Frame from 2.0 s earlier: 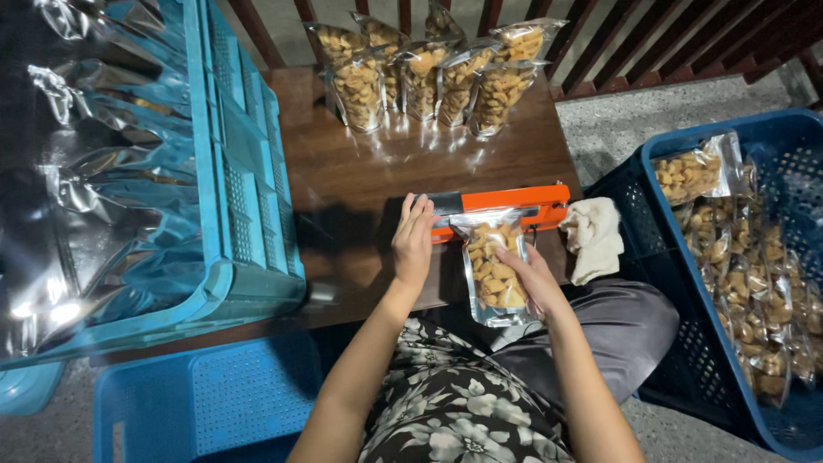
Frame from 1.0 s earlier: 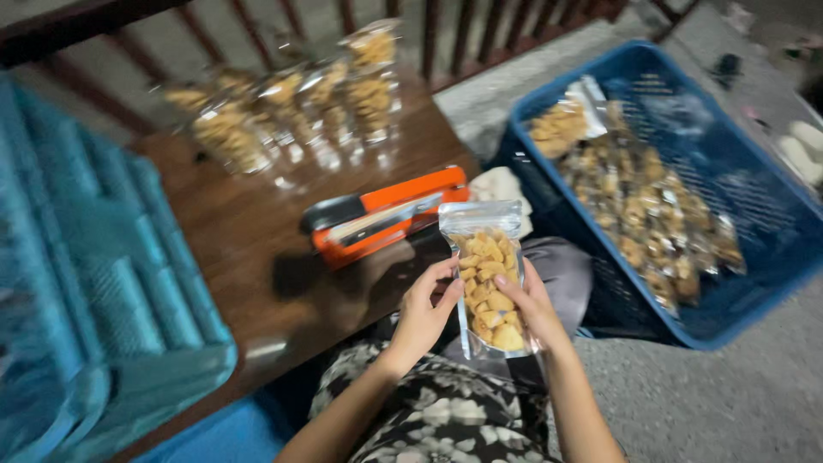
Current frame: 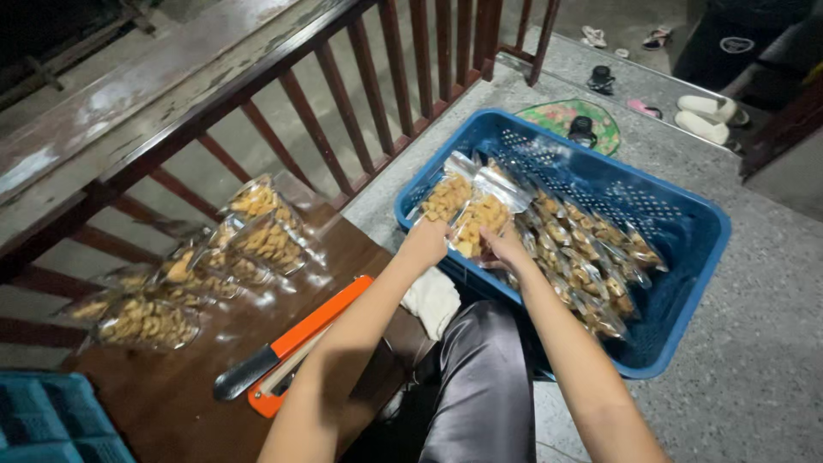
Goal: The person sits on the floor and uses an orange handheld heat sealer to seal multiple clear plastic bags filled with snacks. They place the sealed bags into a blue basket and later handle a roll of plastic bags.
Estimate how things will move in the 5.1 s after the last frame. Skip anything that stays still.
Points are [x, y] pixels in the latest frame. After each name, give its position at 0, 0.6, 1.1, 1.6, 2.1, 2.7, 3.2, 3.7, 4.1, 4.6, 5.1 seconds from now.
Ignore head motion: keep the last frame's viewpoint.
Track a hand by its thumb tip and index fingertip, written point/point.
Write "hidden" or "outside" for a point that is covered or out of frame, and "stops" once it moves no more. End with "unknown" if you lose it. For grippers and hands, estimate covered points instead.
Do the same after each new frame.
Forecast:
clear snack pouch: [274, 244] [295, 245] [278, 353] [348, 404] [335, 387] [326, 385] [326, 386] [326, 387] [323, 389] [326, 391] [351, 378]
left hand: [439, 240]/[450, 236] [273, 227]/[274, 223] [201, 320]/[204, 302] [234, 379]/[227, 370] [232, 387]/[227, 379] [237, 389]/[234, 380] [238, 386]/[234, 378] [237, 388]/[234, 380] [237, 390]/[234, 383] [243, 383]/[235, 371] [375, 419]/[347, 383]
right hand: [481, 229]/[491, 220] [474, 254]/[475, 241] [328, 363]/[334, 287] [357, 393]/[352, 378] [343, 367]/[339, 363] [335, 363]/[331, 357] [336, 363]/[334, 358] [339, 363]/[335, 357] [338, 364]/[336, 358] [343, 365]/[337, 360] [380, 355]/[375, 340]

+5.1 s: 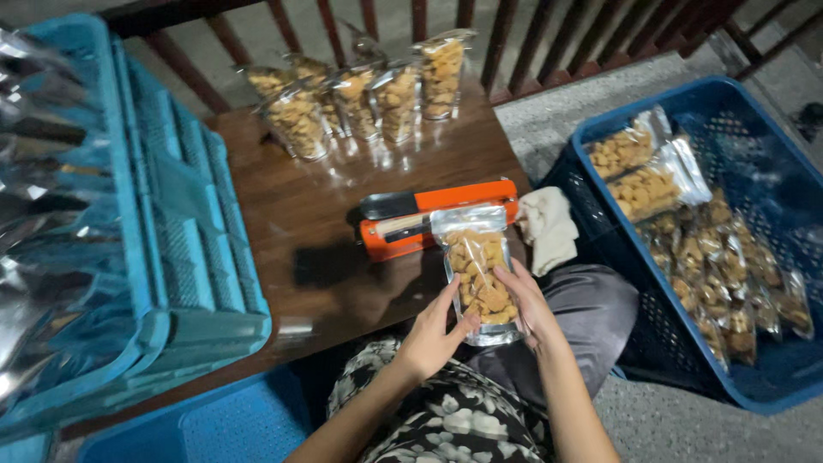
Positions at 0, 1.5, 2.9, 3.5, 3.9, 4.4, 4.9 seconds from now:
clear snack pouch: [478, 274] [674, 233] stops
clear snack pouch: [397, 103] [397, 103] [463, 281] [450, 275] stops
left hand: [477, 319]/[454, 278] [603, 224]/[605, 214] [437, 193]/[439, 186] [368, 226]/[358, 212] [362, 230]/[351, 216] [368, 230]/[356, 220] [366, 230]/[356, 221]
right hand: [498, 269]/[489, 255] [631, 238]/[662, 242] [470, 264]/[481, 230] [451, 248]/[439, 254] [450, 241]/[439, 249] stops

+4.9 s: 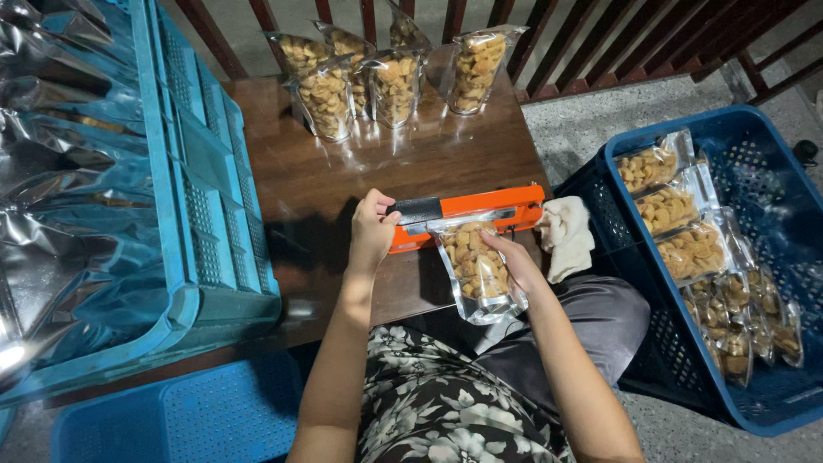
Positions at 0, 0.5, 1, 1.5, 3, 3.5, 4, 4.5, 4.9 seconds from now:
clear snack pouch: [478, 266] [478, 265] [479, 265] [477, 267] [723, 294] [709, 300] [735, 297] stops
clear snack pouch: [477, 71] [477, 71] [477, 71] [477, 71] [477, 71] [477, 71] [477, 71] [492, 85] [560, 86]
orange heat sealer: [465, 215] [467, 214] [466, 214] [464, 218] [491, 219] stops
left hand: [398, 213]/[390, 203] [397, 214]/[390, 203] [397, 214]/[390, 203] [395, 216]/[388, 206] [694, 298]/[688, 287] [662, 305]/[660, 295] [530, 114]/[537, 96] [478, 61]/[478, 57] [537, 7]/[537, 10]
right hand: [485, 233]/[472, 240] [486, 234]/[471, 240] [485, 233]/[470, 241] [484, 237]/[468, 243] [712, 290]/[736, 302] [668, 300]/[725, 306] [589, 199]/[624, 167] [508, 152]/[528, 115] [536, 153]/[590, 92]

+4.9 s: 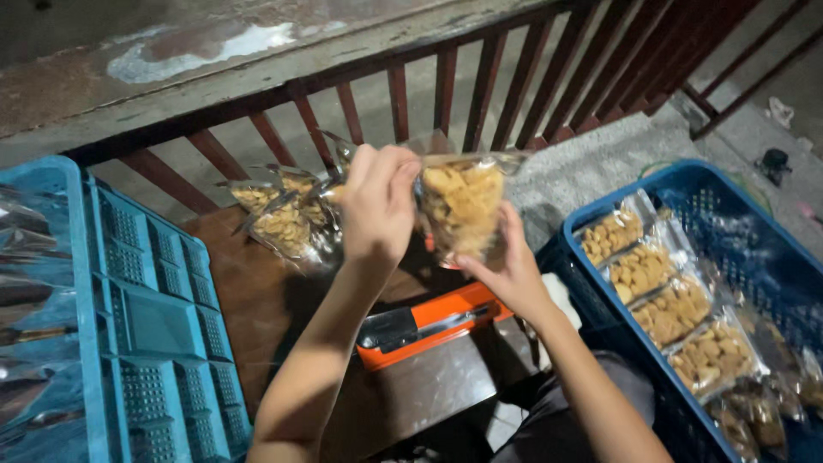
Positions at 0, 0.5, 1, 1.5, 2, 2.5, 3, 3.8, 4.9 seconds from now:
clear snack pouch: [463, 206] [468, 377] [445, 381] [444, 380] [441, 380] [441, 380] [440, 380] [442, 381] [520, 433]
orange heat sealer: [433, 324] [437, 327] [425, 331] [424, 325] [422, 323] [422, 322] [420, 323] [422, 322] [415, 338]
left hand: [409, 164]/[410, 165] [409, 318]/[404, 308] [365, 338]/[352, 321] [361, 339]/[348, 321] [363, 337]/[346, 322] [363, 335]/[346, 320] [361, 336]/[346, 322] [362, 336]/[347, 321] [451, 356]/[468, 349]
right hand: [460, 263]/[497, 199] [482, 404]/[485, 359] [453, 391]/[452, 358] [450, 387]/[451, 353] [449, 387]/[449, 353] [448, 385]/[450, 352] [448, 384]/[451, 350] [451, 384]/[450, 351] [535, 458]/[538, 404]

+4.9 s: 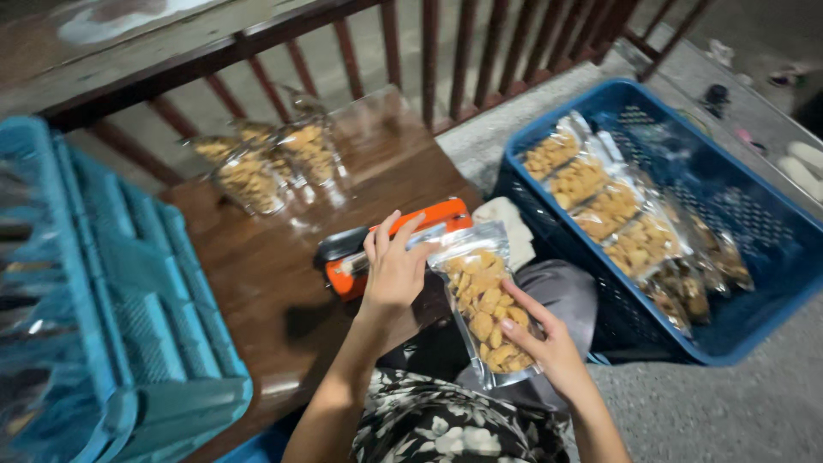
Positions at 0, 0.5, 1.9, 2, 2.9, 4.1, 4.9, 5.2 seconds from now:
clear snack pouch: [487, 306] [640, 263] [695, 283] stops
clear snack pouch: [312, 154] [312, 154] [312, 154] [312, 154] [315, 154] [434, 301] [435, 295] [434, 294]
orange heat sealer: [392, 248] [392, 248] [392, 248] [392, 248] [392, 248] [409, 254] stops
left hand: [422, 257]/[436, 246] [596, 343]/[618, 291] [561, 251]/[567, 242] [510, 221]/[517, 211] [301, 142]/[302, 134] [353, 252]/[345, 246] [354, 263]/[346, 259] [354, 261]/[347, 258]
right hand: [503, 325]/[504, 287] [642, 289]/[651, 268] [597, 262]/[600, 252] [550, 246]/[552, 234] [360, 200]/[361, 178] [436, 297]/[439, 286] [437, 286]/[440, 283] [435, 287]/[441, 281]

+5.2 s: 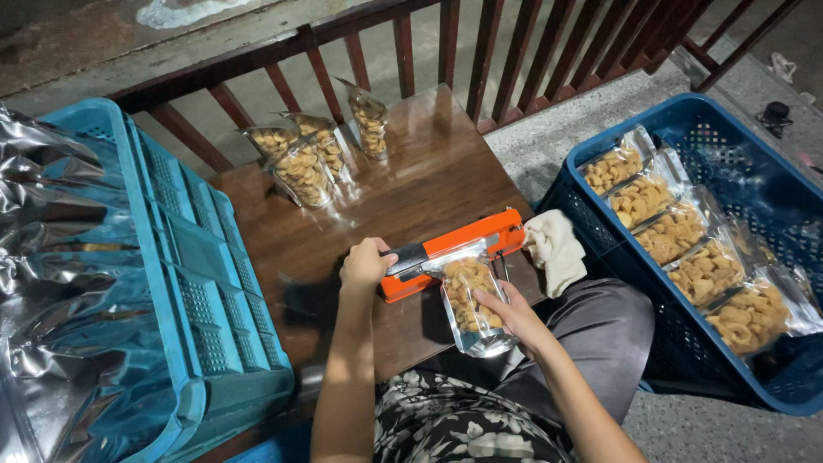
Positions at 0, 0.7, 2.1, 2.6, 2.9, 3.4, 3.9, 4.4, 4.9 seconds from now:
clear snack pouch: [473, 298] [472, 299] [491, 310] [615, 315] [692, 340] [688, 287] [655, 156] [689, 151] [683, 143]
left hand: [394, 258]/[387, 253] [394, 258]/[386, 254] [421, 273]/[412, 255] [587, 386]/[595, 332] [613, 281]/[588, 242] [600, 233]/[605, 229] [599, 187]/[591, 171] [589, 188]/[588, 180] [407, 174]/[407, 166]
right hand: [478, 293]/[481, 286] [478, 292]/[479, 287] [501, 311]/[496, 297] [591, 327]/[586, 304] [644, 366]/[650, 322] [745, 301]/[686, 284] [621, 184]/[634, 168] [644, 185]/[670, 161] [446, 199]/[442, 177]

